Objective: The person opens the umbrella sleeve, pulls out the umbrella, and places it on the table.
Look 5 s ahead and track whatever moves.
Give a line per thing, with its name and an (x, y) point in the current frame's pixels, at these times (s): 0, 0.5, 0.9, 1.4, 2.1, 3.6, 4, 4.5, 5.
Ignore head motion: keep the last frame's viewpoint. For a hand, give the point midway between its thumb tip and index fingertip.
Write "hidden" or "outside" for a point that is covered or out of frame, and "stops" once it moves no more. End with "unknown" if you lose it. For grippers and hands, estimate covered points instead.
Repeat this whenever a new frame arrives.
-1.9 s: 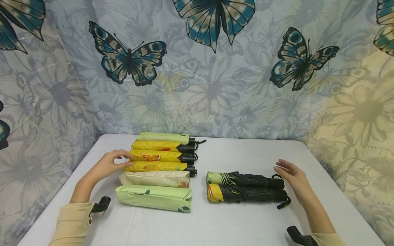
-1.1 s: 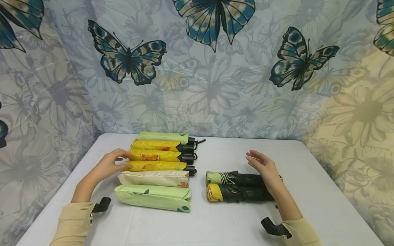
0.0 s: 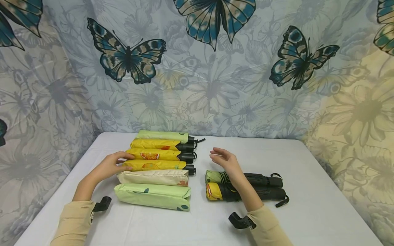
right hand: (217, 152) (207, 153) (202, 155) (197, 159) (192, 164) (192, 167) (195, 164) (200, 162) (208, 159)

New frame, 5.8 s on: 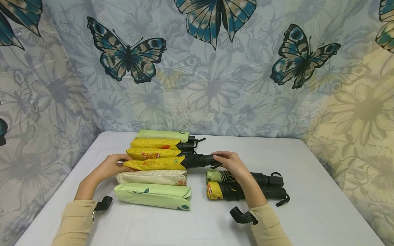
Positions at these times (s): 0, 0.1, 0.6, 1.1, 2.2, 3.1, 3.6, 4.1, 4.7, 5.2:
black folded umbrella with green striped tip: (198, 161) (199, 161) (202, 161) (208, 159) (225, 157) (240, 161) (242, 163) (243, 164) stops
right hand: (218, 155) (219, 155) (225, 154) (236, 149) (261, 146) (277, 152) (278, 156) (279, 159) (277, 163) (280, 163)

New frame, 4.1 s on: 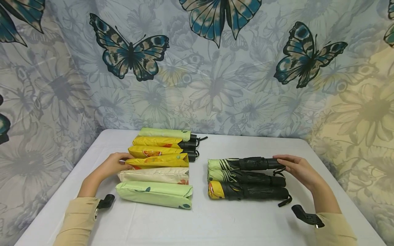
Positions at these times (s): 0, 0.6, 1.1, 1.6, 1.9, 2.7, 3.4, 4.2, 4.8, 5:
left hand: (138, 164) (138, 164) (139, 164) (142, 159) (141, 154) (144, 150) (144, 151) stops
right hand: (282, 159) (279, 163) (282, 164) (279, 155) (270, 149) (237, 143) (213, 143) (199, 150) (195, 156) (195, 158)

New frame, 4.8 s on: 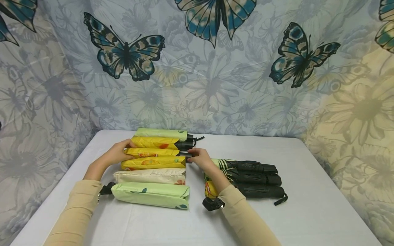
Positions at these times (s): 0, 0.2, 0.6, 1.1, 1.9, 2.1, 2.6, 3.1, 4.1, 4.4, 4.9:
black folded umbrella with green striped tip: (185, 155) (185, 155) (184, 156) (184, 154) (188, 152) (188, 152) (191, 152) (195, 150) (205, 149) (213, 148) (227, 148)
right hand: (192, 156) (192, 158) (192, 158) (192, 156) (202, 149) (204, 148) (210, 147) (218, 145) (239, 141) (250, 140) (265, 141)

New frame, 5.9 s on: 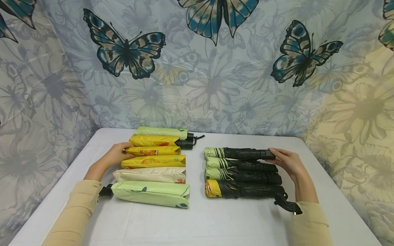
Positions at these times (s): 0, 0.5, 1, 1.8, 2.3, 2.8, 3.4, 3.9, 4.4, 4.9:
left hand: (140, 153) (140, 154) (140, 154) (140, 153) (142, 147) (141, 138) (145, 138) stops
right hand: (276, 150) (276, 152) (273, 153) (273, 155) (272, 148) (257, 141) (230, 137) (209, 138) (199, 140) (195, 145)

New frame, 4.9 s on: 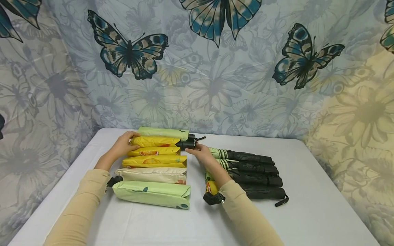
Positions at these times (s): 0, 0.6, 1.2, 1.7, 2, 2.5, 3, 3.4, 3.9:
black folded umbrella: (185, 145) (185, 145) (184, 145) (183, 146) (184, 146) (190, 143) (193, 143) stops
right hand: (196, 146) (195, 146) (195, 145) (196, 144) (199, 143) (209, 138) (214, 137) stops

